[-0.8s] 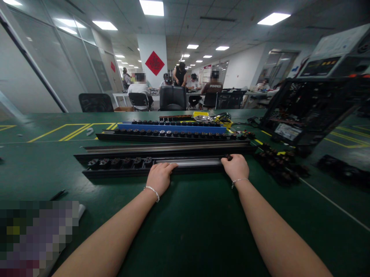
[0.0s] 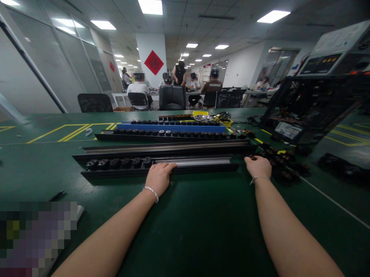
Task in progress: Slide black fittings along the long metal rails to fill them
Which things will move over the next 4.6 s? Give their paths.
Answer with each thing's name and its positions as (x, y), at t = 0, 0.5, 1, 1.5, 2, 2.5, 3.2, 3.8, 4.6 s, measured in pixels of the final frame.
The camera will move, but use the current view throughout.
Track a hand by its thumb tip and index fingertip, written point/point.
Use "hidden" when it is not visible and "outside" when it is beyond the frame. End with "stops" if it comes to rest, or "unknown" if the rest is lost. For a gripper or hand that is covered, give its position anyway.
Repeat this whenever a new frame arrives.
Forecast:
black socket fitting: (146, 162) (146, 162) (146, 162) (147, 162) (151, 161) (156, 162) (161, 161) (164, 162) (167, 162)
left hand: (169, 171)/(177, 166) (170, 172)/(176, 166) (166, 166)/(167, 164) (152, 163)/(145, 159) (153, 162)/(149, 160) (159, 162)/(154, 160) (161, 164)/(156, 162) (166, 166)/(160, 162) (168, 168)/(163, 163)
right hand: (246, 158)/(248, 161) (249, 158)/(253, 155) (252, 156)/(257, 153) (245, 156)/(243, 158) (231, 162)/(231, 160) (232, 162)/(228, 162) stops

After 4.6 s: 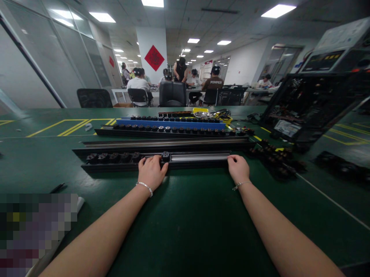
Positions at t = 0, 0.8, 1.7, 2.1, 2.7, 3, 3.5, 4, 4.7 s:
black socket fitting: (166, 157) (169, 157) (173, 156) (175, 157) (177, 156) (178, 156) (179, 157) (180, 156) (182, 156)
left hand: (167, 163)/(162, 158) (167, 163)/(165, 159) (170, 165)/(169, 161) (171, 168)/(171, 160) (172, 169)/(172, 160) (173, 170)/(173, 160) (174, 171)/(175, 160) stops
right hand: (230, 158)/(227, 159) (230, 158)/(226, 159) (230, 158)/(226, 159) (230, 158)/(226, 160) (230, 158)/(226, 160) (230, 158)/(226, 160) (195, 163)/(194, 156) (178, 157)/(182, 153) (180, 158)/(182, 155)

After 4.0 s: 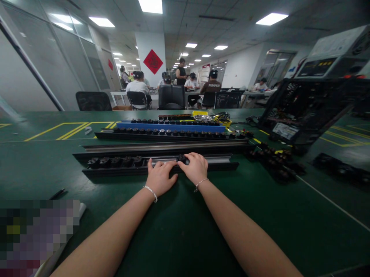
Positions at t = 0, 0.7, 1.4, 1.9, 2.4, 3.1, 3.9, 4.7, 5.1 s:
black socket fitting: (182, 159) (184, 159) (186, 159) (189, 159) (192, 159) (197, 158) (203, 158) (208, 158) (208, 158)
right hand: (180, 161)/(183, 157) (182, 161)/(184, 158) (185, 161)/(187, 157) (189, 160)/(190, 158) (192, 160)/(193, 158) (197, 159)/(198, 158) (202, 159)/(203, 158) (206, 159)/(206, 160) (206, 159)/(207, 160)

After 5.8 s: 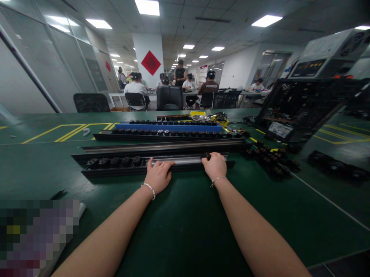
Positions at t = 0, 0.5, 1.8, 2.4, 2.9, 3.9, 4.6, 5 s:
black socket fitting: (208, 157) (209, 157) (215, 157) (223, 157) (227, 156) (239, 156) (257, 162) (260, 161)
right hand: (206, 158)/(207, 158) (207, 158)/(209, 157) (211, 158)/(214, 159) (219, 157)/(223, 157) (223, 157)/(227, 156) (235, 156)/(240, 156) (253, 163)/(259, 163) (257, 162)/(262, 160)

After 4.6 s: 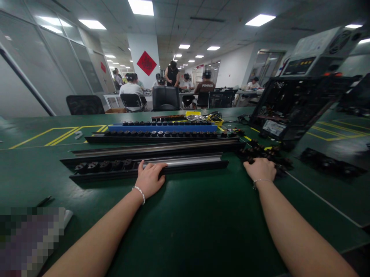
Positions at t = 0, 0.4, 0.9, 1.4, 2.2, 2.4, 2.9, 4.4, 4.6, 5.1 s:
black socket fitting: (128, 164) (128, 164) (127, 165) (127, 166) (139, 165) (139, 165) (143, 165) (149, 164) (150, 163) (154, 163)
left hand: (163, 175)/(167, 166) (164, 175)/(167, 166) (135, 159)/(127, 151) (128, 163)/(126, 159) (142, 166)/(136, 158) (144, 167)/(135, 157) (144, 167)/(139, 160) (151, 167)/(145, 163) (152, 167)/(146, 164) (153, 168)/(148, 165)
right hand: (246, 163)/(252, 162) (250, 162)/(255, 159) (231, 157)/(232, 148) (209, 167)/(208, 164) (214, 169)/(213, 167) stops

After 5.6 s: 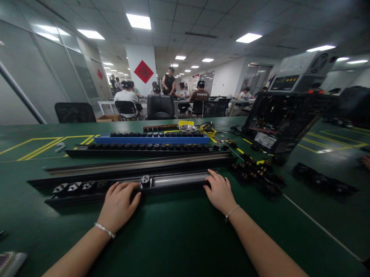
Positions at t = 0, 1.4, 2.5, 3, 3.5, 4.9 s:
black socket fitting: (146, 182) (155, 181) (157, 176) (158, 176) (159, 176) (168, 175)
left hand: (140, 193)/(140, 186) (143, 200)/(149, 185) (146, 197)/(151, 181) (146, 199)/(152, 182) (146, 199)/(152, 182) (145, 197)/(150, 183)
right hand: (206, 186)/(205, 183) (201, 184)/(205, 182) (159, 181)/(163, 171) (156, 178)/(160, 173) (158, 177)/(161, 172) (166, 177)/(169, 173)

